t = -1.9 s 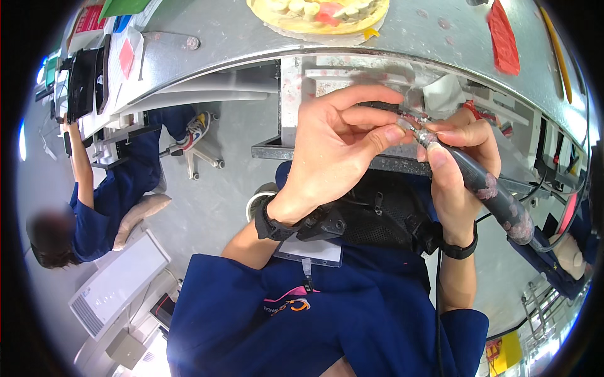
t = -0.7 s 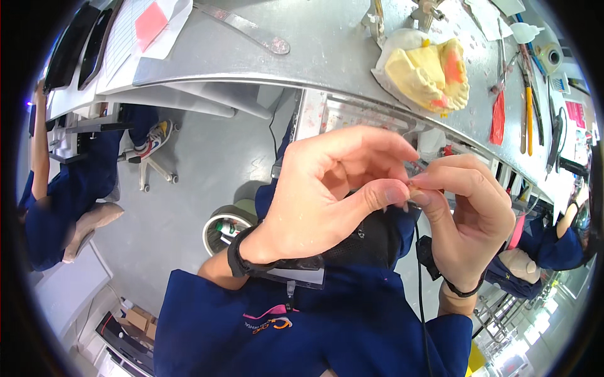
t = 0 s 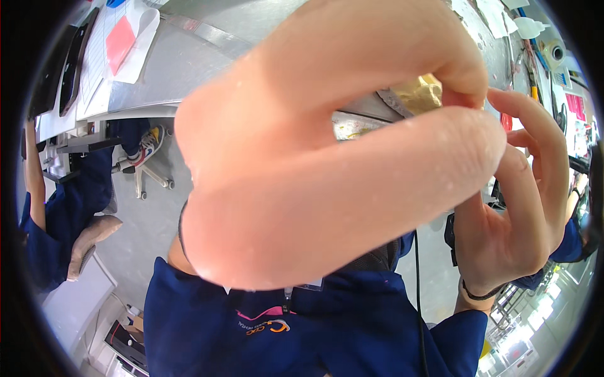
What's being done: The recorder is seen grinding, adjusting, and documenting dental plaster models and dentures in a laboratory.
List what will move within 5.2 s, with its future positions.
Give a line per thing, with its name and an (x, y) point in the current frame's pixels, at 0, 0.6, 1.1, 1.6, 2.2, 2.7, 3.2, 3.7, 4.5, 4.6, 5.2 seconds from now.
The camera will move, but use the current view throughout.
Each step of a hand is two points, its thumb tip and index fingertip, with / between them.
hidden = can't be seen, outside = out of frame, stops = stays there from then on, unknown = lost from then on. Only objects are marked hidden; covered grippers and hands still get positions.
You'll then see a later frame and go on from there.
small pink denture piece: hidden hidden (497, 106) (507, 104) (493, 101) (483, 100) (533, 115) (593, 185) (579, 167) (576, 164) (562, 150)
lower yellow plaster dental model: (418, 94) (473, 54) (480, 108) (489, 109) (489, 109) (466, 101) (503, 113) (546, 177) (515, 197) (509, 193) (499, 116)
left hand: (405, 140)/(440, 125) (426, 108)/(461, 89) (479, 132)/(466, 58) (470, 115)/(493, 75) (473, 118)/(492, 81) (427, 7)/outside unknown
right hand: (454, 145)/(478, 125) (437, 111)/(491, 34) (481, 184)/(501, 56) (492, 198)/(496, 57) (503, 198)/(497, 57) (496, 190)/(500, 58) (542, 173)/(541, 86) unknown

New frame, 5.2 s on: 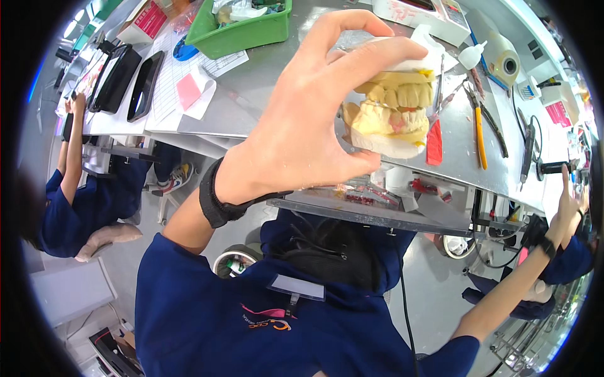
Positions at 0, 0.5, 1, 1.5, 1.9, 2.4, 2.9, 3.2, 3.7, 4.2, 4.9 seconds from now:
small pink denture piece: (397, 122) (394, 97) (432, 116) hidden hidden hidden hidden hidden hidden hidden hidden
lower yellow plaster dental model: (389, 129) (373, 115) (400, 124) (365, 128) (365, 128) (365, 128) (365, 128) (345, 153) (339, 109) (329, 109) outside
upper yellow plaster dental model: (401, 80) (376, 69) (426, 84) (371, 53) (370, 43) (421, 76) (380, 104) (335, 138) (338, 80) (329, 83) outside
metal dental articulator: (342, 63) (342, 63) (342, 63) (342, 63) (342, 63) (342, 63) (342, 63) (342, 63) (293, 96) (274, 35) outside
black and silver gas torch: (553, 168) (564, 150) (507, 228) (505, 207) (449, 155) (524, 168) (541, 184) (552, 176) (561, 188) stops
left hand: (387, 130)/(412, 33) (379, 130)/(408, 41) (405, 135)/(445, 28) (426, 129)/(417, 12) (391, 62)/outside (389, 145)/(418, 74) (359, 147)/(403, 124) (326, 172)/(365, 148) (333, 127)/(362, 60) (330, 127)/(354, 63) outside
right hand: (569, 178)/(576, 178) (573, 136)/(568, 139) (530, 255)/(483, 195) (544, 191)/(495, 181) (478, 102)/(437, 145) (546, 131)/(516, 157) (554, 181)/(547, 176) (564, 176)/(554, 172) (536, 321)/(518, 318) (465, 330)/(469, 346) (550, 192)/(550, 183)

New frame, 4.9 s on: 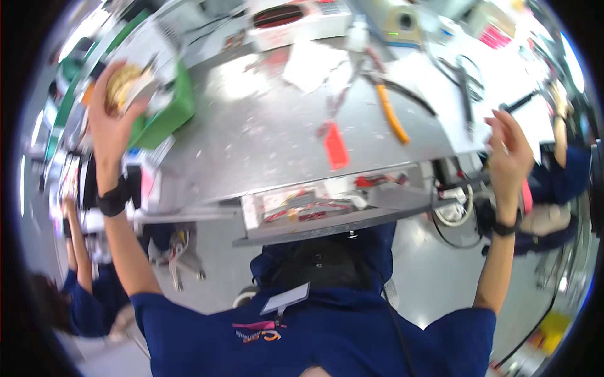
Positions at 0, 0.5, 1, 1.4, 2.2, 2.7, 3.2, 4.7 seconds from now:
lower yellow plaster dental model: (135, 93) (159, 101) stops
upper yellow plaster dental model: (121, 83) (156, 85) stops
small printed paper form: hidden (468, 163) (484, 177) (367, 193) (248, 141) (253, 150) (255, 145) (249, 149)
black pen: hidden hidden hidden hidden hidden (509, 179) (278, 123) (296, 147)
small gray drawer: (462, 179) (478, 178) (476, 180) (476, 180) (476, 180) (476, 180) hidden hidden
left hand: (142, 103)/(126, 66) (123, 110)/(122, 81) unknown
right hand: (501, 123)/(497, 113) (471, 178)/(473, 179) (506, 190)/(502, 182) (475, 175)/(476, 178) (497, 171)/(501, 167) (505, 176)/(506, 179) (253, 145)/(257, 139) (266, 167)/(269, 160)

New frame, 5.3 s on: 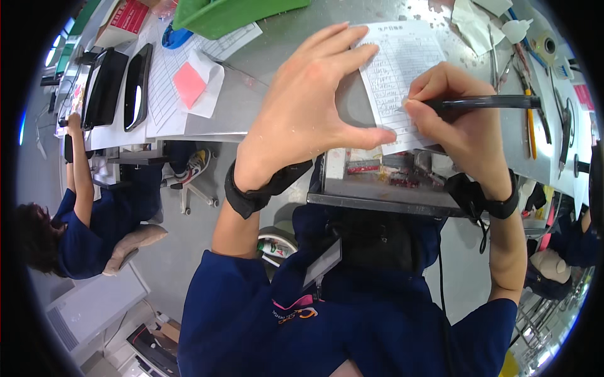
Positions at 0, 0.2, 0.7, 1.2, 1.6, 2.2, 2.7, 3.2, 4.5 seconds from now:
black pen: (477, 102) (478, 108) (479, 106) (492, 111) (487, 114) (493, 107) (494, 111) (501, 111) (518, 113)
left hand: (378, 130)/(377, 50) (380, 128)/(369, 51) (373, 120)/(373, 45) (383, 137)/(375, 58) (388, 142)/(378, 59) (379, 132)/(372, 55) (371, 132)/(379, 55) (367, 134)/(375, 56) (366, 130)/(379, 49)
right hand: (413, 105)/(425, 103) (415, 112)/(428, 109) (419, 112)/(432, 112) (430, 111)/(441, 113) (428, 116)/(439, 115) (435, 105)/(445, 109) (437, 111)/(450, 112) (445, 107)/(456, 109) (468, 107)/(475, 109)

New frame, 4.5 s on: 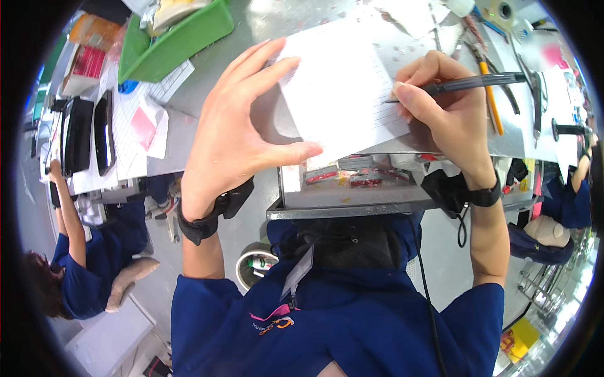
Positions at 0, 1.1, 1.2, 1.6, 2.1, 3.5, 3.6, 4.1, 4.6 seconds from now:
black and silver gas torch: (568, 130) (568, 130) (568, 130) (555, 65) (555, 70) stops
small printed paper form: (342, 90) (513, 178) stops
black pen: (458, 86) (515, 203) (541, 217) (582, 135) hidden (562, 109) (561, 109) (562, 109) hidden
large printed table sheet: hidden (578, 160) (578, 160) (578, 160) (554, 127) (551, 134) stops
left hand: (300, 142)/(295, 61) (569, 165)/(578, 145) (572, 129)/(577, 102) (557, 72)/(550, 61) (556, 124)/(562, 106) (542, 139)/(540, 109) (542, 139)/(541, 108) (542, 139)/(541, 109) (541, 143)/(540, 114)
right hand: (398, 95)/(407, 94) (518, 197)/(521, 191) (540, 200)/(539, 197) (578, 122)/(572, 119) (550, 90)/(547, 95) (551, 96)/(550, 102) (552, 96)/(551, 103) (552, 96)/(552, 103) (554, 105)/(553, 109)

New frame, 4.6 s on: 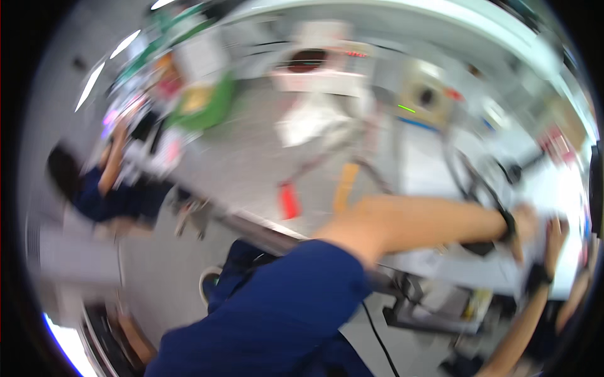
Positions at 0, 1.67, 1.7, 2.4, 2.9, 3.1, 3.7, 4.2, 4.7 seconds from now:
right hand: (555, 217)/(553, 222) (559, 225)/(556, 231) (560, 227)/(556, 233) (558, 233)/(557, 231) (553, 231)/(554, 227) (559, 231)/(557, 229) (561, 234)/(558, 240) (559, 235)/(556, 243) (581, 270)/(578, 268)

